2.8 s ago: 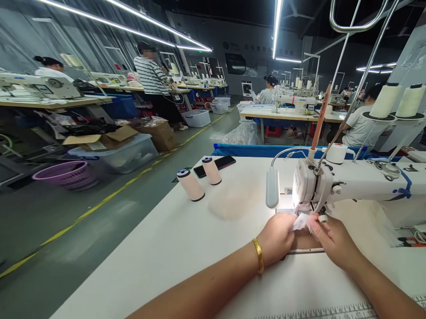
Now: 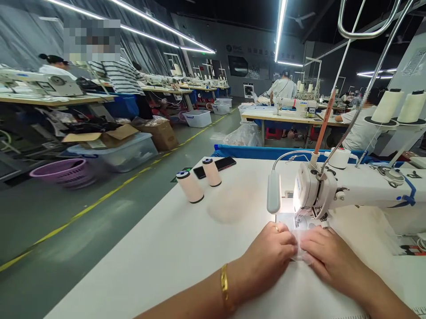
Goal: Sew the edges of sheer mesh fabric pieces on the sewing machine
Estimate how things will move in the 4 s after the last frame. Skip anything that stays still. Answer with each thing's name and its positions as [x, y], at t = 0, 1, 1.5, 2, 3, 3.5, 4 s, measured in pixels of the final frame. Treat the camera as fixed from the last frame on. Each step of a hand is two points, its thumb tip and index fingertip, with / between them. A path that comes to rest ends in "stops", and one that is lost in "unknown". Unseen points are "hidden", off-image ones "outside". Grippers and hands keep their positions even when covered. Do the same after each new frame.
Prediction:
sheer pale mesh fabric piece: [300, 247] [299, 241] [299, 241] [300, 240] [299, 232] [299, 230] [298, 226]
left hand: [286, 250]/[297, 258] [287, 240]/[294, 247] [286, 244]/[288, 255] [285, 245]/[288, 256] [290, 232]/[291, 241] [289, 227]/[291, 236] [289, 228]/[290, 232]
right hand: [305, 253]/[304, 259] [317, 243]/[310, 252] [317, 245]/[305, 250] [316, 243]/[304, 248] [315, 237]/[300, 236] [313, 235]/[300, 229] [312, 236]/[298, 228]

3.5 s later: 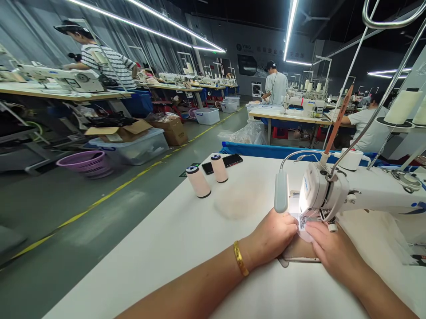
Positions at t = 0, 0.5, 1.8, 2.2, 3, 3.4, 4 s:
sheer pale mesh fabric piece: [304, 230] [303, 226] [306, 247] [306, 244] [303, 241] [302, 227] [302, 224]
left hand: [294, 227]/[295, 236] [294, 228]/[295, 232] [296, 243]/[300, 250] [297, 246]/[298, 254] [291, 249]/[297, 259] unknown
right hand: [318, 237]/[304, 230] [317, 237]/[303, 229] [322, 245]/[308, 247] [323, 244]/[306, 242] [317, 248]/[305, 253] [321, 240]/[304, 235] [319, 239]/[303, 223]

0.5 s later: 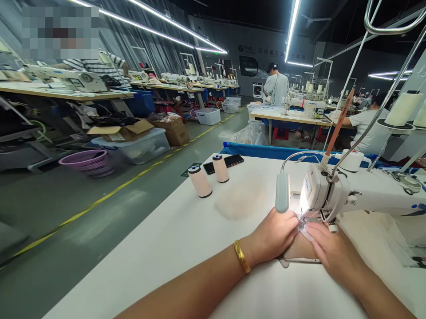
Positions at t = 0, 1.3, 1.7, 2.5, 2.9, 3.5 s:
sheer pale mesh fabric piece: [304, 227] [306, 247] [307, 244] [304, 241] [302, 228] [303, 225]
left hand: [295, 228]/[296, 232] [297, 244]/[301, 250] [298, 246]/[299, 255] [291, 249]/[297, 259] unknown
right hand: [318, 238]/[304, 229] [323, 246]/[309, 247] [323, 245]/[307, 243] [317, 249]/[306, 253] [322, 241]/[304, 236] [320, 239]/[304, 224]

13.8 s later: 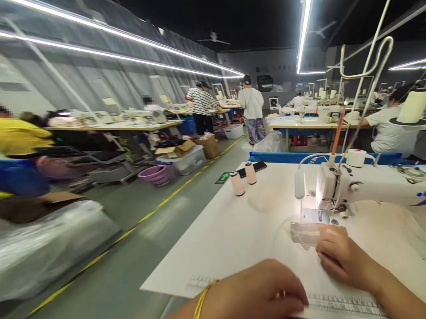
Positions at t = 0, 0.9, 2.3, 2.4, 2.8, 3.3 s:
sheer pale mesh fabric piece: [306, 236] [320, 236] stops
left hand: [302, 317]/[310, 317] [306, 228]/[306, 237] [311, 228]/[315, 236] [311, 227]/[316, 236] [312, 227]/[316, 236] [311, 230]/[319, 233]
right hand: [321, 253]/[324, 262] [322, 240]/[318, 228] [325, 236]/[321, 234] [325, 236]/[321, 236] [325, 235]/[321, 235] [325, 233]/[325, 240]

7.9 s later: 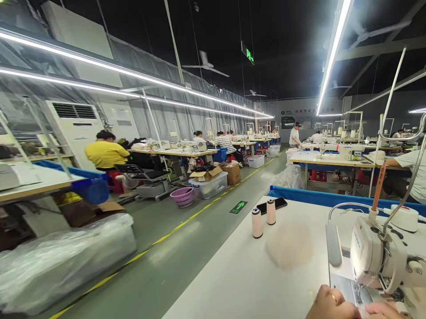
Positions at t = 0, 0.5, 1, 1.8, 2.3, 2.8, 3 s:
sheer pale mesh fabric piece: [365, 313] [365, 313] outside outside stops
left hand: [362, 312]/[354, 318] outside outside outside outside outside outside

